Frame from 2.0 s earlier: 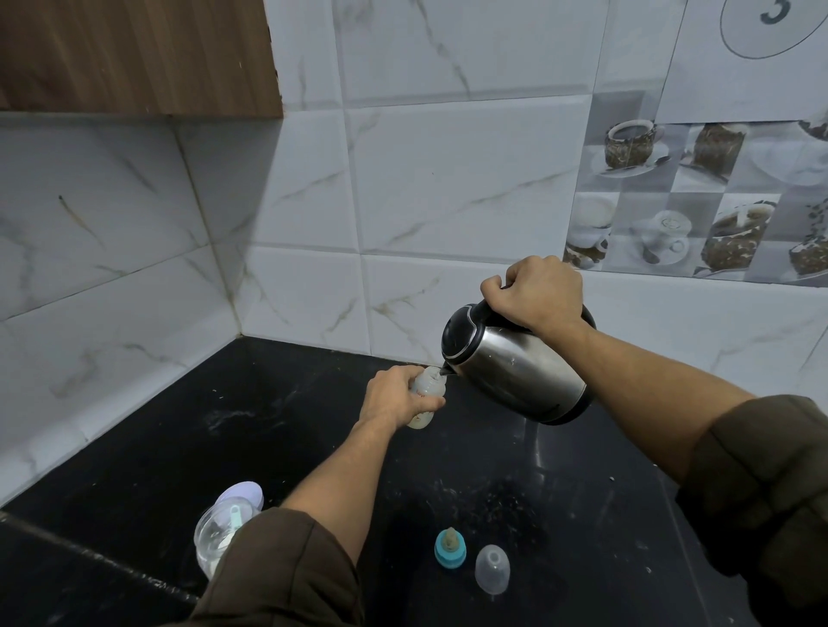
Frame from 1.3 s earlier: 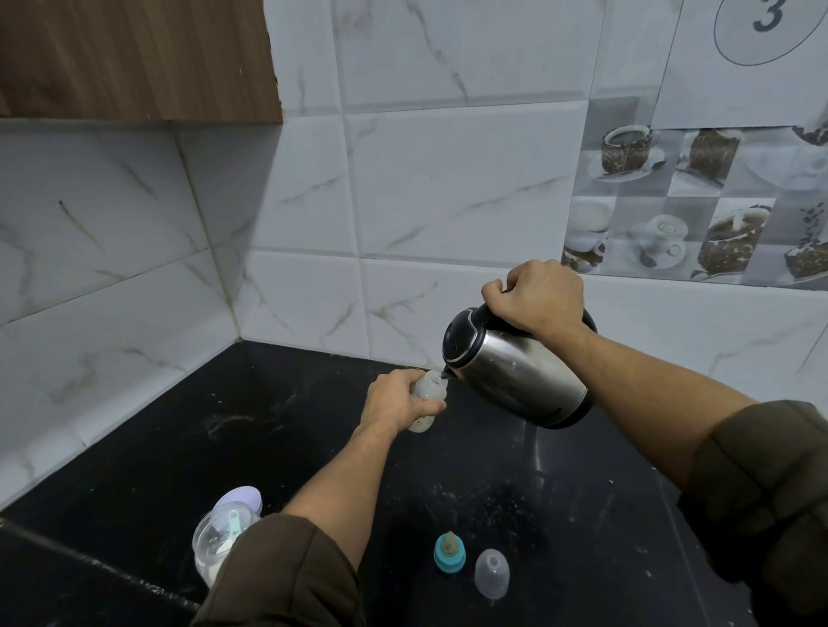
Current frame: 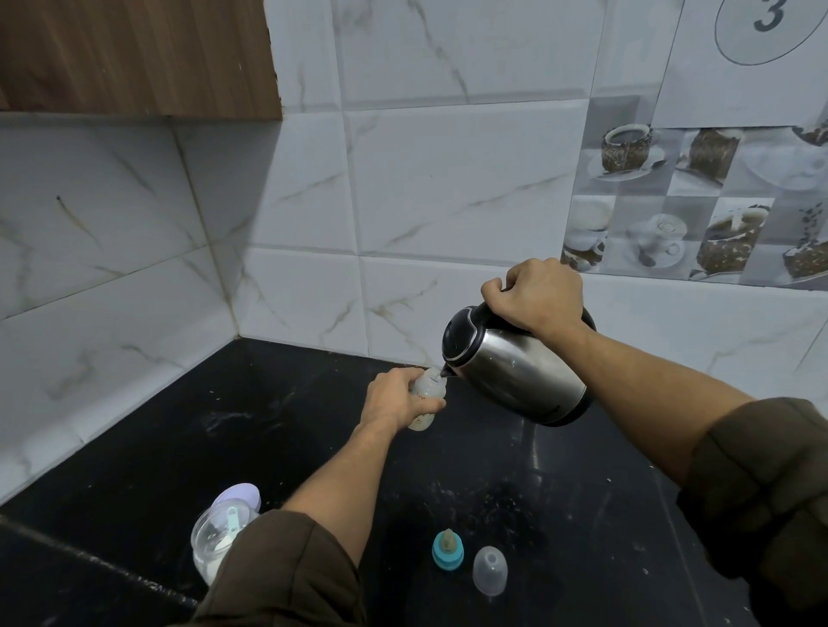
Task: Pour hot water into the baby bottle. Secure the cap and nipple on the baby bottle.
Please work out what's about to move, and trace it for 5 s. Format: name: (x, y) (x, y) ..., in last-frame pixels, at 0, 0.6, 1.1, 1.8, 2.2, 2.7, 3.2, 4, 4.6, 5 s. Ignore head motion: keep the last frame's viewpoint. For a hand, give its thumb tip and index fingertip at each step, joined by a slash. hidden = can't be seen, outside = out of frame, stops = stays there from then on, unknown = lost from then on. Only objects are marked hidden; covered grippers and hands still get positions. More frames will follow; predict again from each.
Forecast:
stainless steel electric kettle: (519, 370) (521, 371) (520, 370) (515, 368) (515, 373) (514, 409) (517, 431) (505, 440) stops
clear baby bottle: (427, 398) (429, 399) (430, 400) (427, 398) (430, 395) (429, 420) (430, 442) (420, 434) (382, 478) (378, 512)
left hand: (444, 403)/(431, 385) (447, 404)/(434, 386) (449, 405)/(435, 388) (445, 404)/(432, 383) (449, 398)/(435, 379) (445, 424)/(423, 403) (444, 446)/(423, 422) (436, 435)/(411, 416) (397, 479)/(373, 458) (397, 515)/(372, 494)
right hand: (501, 284)/(523, 306) (502, 283)/(525, 305) (501, 285)/(525, 306) (498, 283)/(521, 305) (530, 291)/(546, 316) (557, 348)/(568, 372) (572, 381)/(581, 403) (519, 352)/(520, 348) (445, 547)/(433, 514) (447, 560)/(434, 533)

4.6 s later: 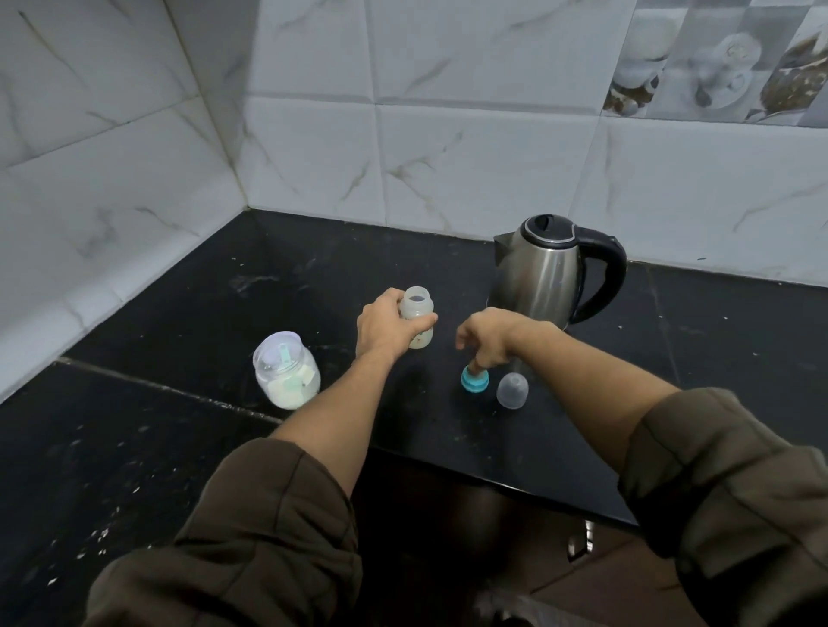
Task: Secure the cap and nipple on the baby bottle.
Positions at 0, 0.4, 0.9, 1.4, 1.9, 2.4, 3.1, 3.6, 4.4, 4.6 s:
clear baby bottle: (418, 318) (415, 346) (406, 363) stops
bottle nipple with teal ring: (475, 379) (468, 379) (430, 317) (399, 333) (393, 343) stops
left hand: (433, 318)/(408, 302) (434, 347)/(409, 333) (425, 363)/(398, 350) (421, 364)/(396, 350) stops
right hand: (475, 373)/(462, 351) (475, 384)/(462, 367) (428, 328)/(423, 307) (404, 342)/(390, 322) (397, 349)/(390, 334) (387, 356)/(396, 326) (400, 360)/(395, 335) (407, 351)/(393, 337) (400, 361)/(391, 331) (387, 347)/(424, 335)

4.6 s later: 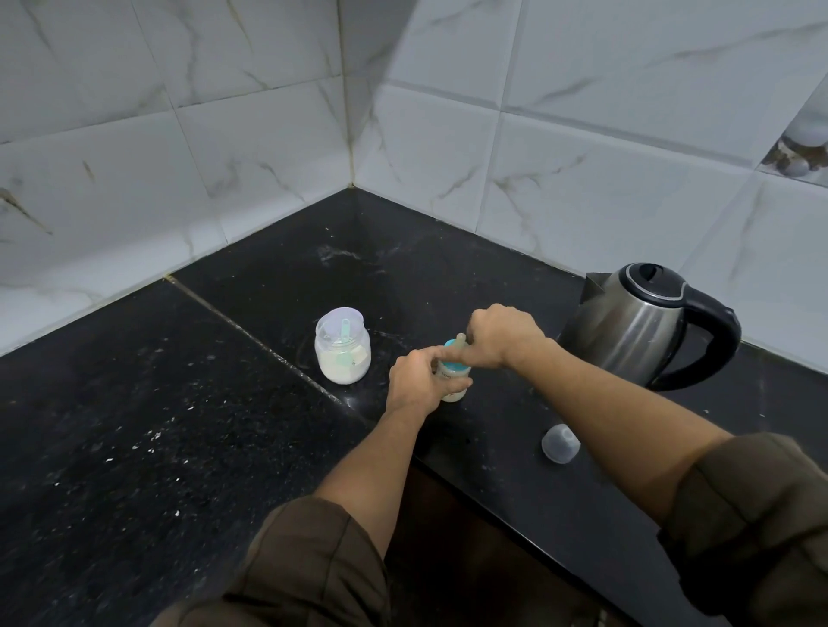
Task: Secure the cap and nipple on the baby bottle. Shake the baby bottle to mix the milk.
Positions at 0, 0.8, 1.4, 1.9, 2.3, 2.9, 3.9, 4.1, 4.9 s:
clear baby bottle: (453, 378) (451, 378) (451, 378) (454, 379) (492, 397) (491, 397) (491, 399) (492, 399) (482, 311)
bottle nipple with teal ring: (455, 350) (450, 351) (451, 351) (453, 351) (497, 371) (497, 371) (494, 377) (493, 377) (485, 274)
clear plastic bottle cap: (560, 443) (560, 443) (560, 443) (560, 443) (560, 443) (547, 356) (496, 362) (494, 364) (486, 254)
left hand: (468, 382)/(451, 358) (469, 382)/(450, 360) (469, 381)/(449, 359) (473, 384)/(453, 364) (511, 404)/(487, 372) (515, 410)/(479, 364) (512, 400)/(490, 381) (510, 400)/(489, 378) (503, 294)/(480, 291)
right hand: (442, 352)/(482, 352) (450, 367)/(456, 344) (454, 364)/(463, 346) (461, 370)/(484, 353) (546, 422)/(558, 396) (545, 346)/(552, 333) (492, 377)/(490, 343) (494, 379)/(492, 346) (468, 307)/(501, 218)

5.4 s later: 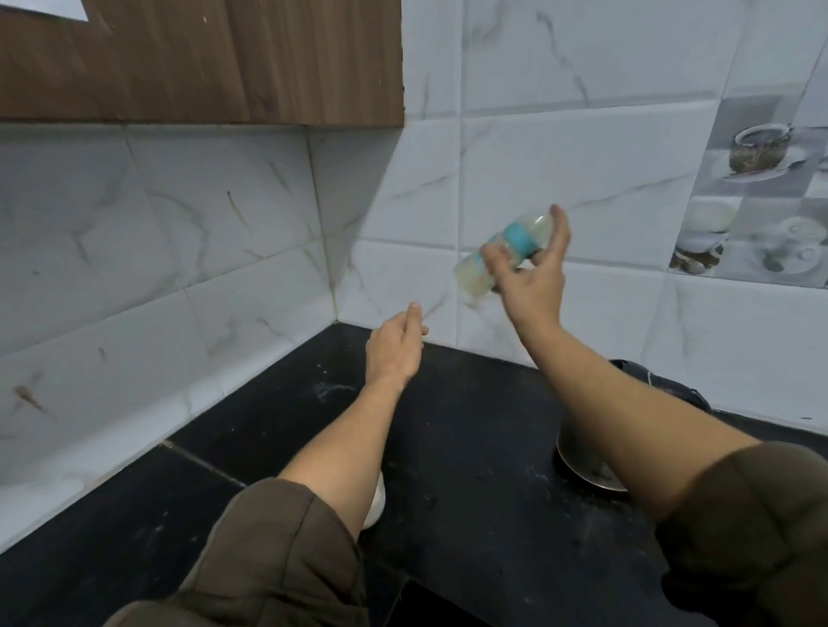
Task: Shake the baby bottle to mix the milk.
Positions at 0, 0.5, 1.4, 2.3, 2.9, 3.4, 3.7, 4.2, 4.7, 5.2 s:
clear baby bottle: (486, 266) (473, 226) (462, 214) (471, 202) (458, 238) (454, 227) (480, 151) (472, 168) (473, 160) (471, 179)
bottle nipple with teal ring: (520, 239) (506, 196) (479, 165) (490, 145) (462, 184) (459, 167) (469, 153) (486, 128) (497, 115) (502, 121)
clear plastic bottle cap: (538, 228) (524, 183) (490, 144) (503, 123) (469, 157) (467, 142) (479, 135) (501, 122) (522, 111) (523, 90)
left hand: (415, 303)/(430, 331) (406, 300)/(419, 315) (419, 276)/(426, 283) (423, 278)/(425, 288) (422, 279)/(424, 287) (418, 288)/(418, 293) (414, 283)/(413, 280) (411, 283)/(410, 278) (416, 282)/(415, 274) (414, 288)/(416, 280)
right hand: (487, 248)/(552, 210) (498, 193)/(537, 178) (470, 182)/(488, 135) (480, 174)/(491, 124) (464, 197)/(480, 126) (462, 189)/(456, 132) (501, 124)/(483, 142) (493, 124)/(470, 137) (492, 126)/(478, 120) (479, 151)/(525, 71)

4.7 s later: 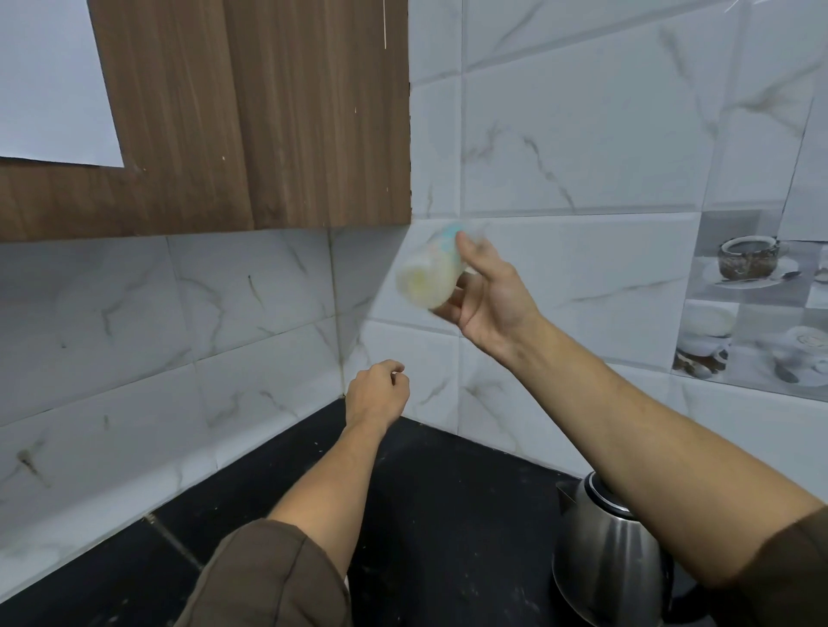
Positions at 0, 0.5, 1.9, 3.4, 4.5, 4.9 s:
clear baby bottle: (431, 274) (428, 292) (418, 272) (424, 268) (415, 284) (410, 319)
bottle nipple with teal ring: (452, 238) (454, 244) (442, 231) (449, 227) (438, 240) (414, 272)
clear plastic bottle cap: (471, 237) (468, 221) (455, 211) (461, 210) (446, 222) (415, 250)
left hand: (396, 374)/(399, 364) (394, 380)/(398, 371) (392, 380)/(396, 367) (378, 380)/(384, 369) stops
right hand: (443, 249)/(439, 239) (431, 269)/(476, 203) (422, 250)/(462, 200) (421, 258)/(453, 208) (421, 257)/(456, 210) (405, 295)/(418, 233)

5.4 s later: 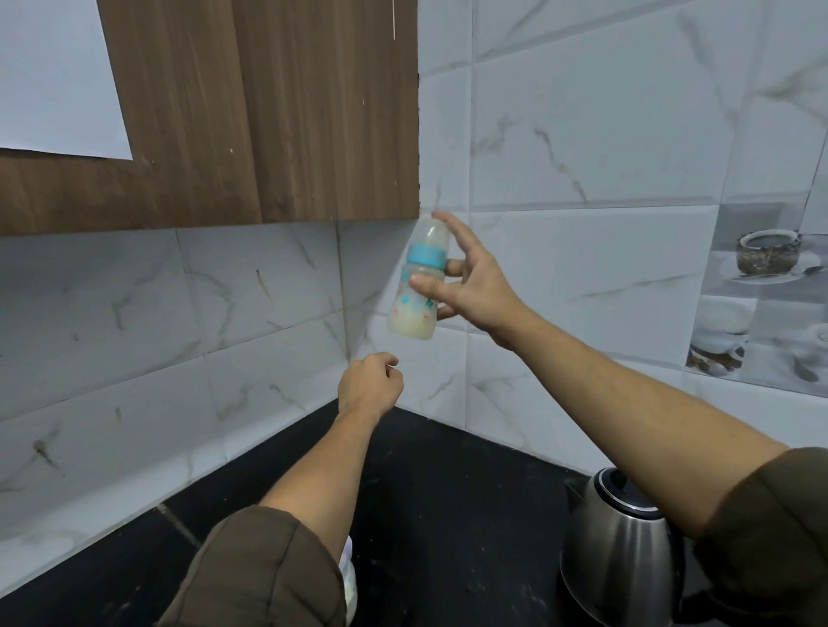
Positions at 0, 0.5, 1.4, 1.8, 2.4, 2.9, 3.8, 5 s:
clear baby bottle: (417, 303) (424, 300) (411, 311) (413, 299) (426, 260) (447, 249) (442, 252) (409, 306)
bottle nipple with teal ring: (427, 255) (437, 252) (419, 257) (428, 249) (462, 226) (488, 230) (482, 229) (419, 255)
clear plastic bottle cap: (431, 233) (442, 231) (422, 237) (432, 232) (476, 214) (506, 226) (499, 223) (422, 232)
right hand: (421, 267)/(450, 208) (424, 272)/(451, 214) (422, 262)/(435, 225) (426, 256)/(439, 229) (454, 227)/(491, 213) (469, 225)/(504, 220) (469, 226)/(500, 222) (412, 268)/(435, 215)

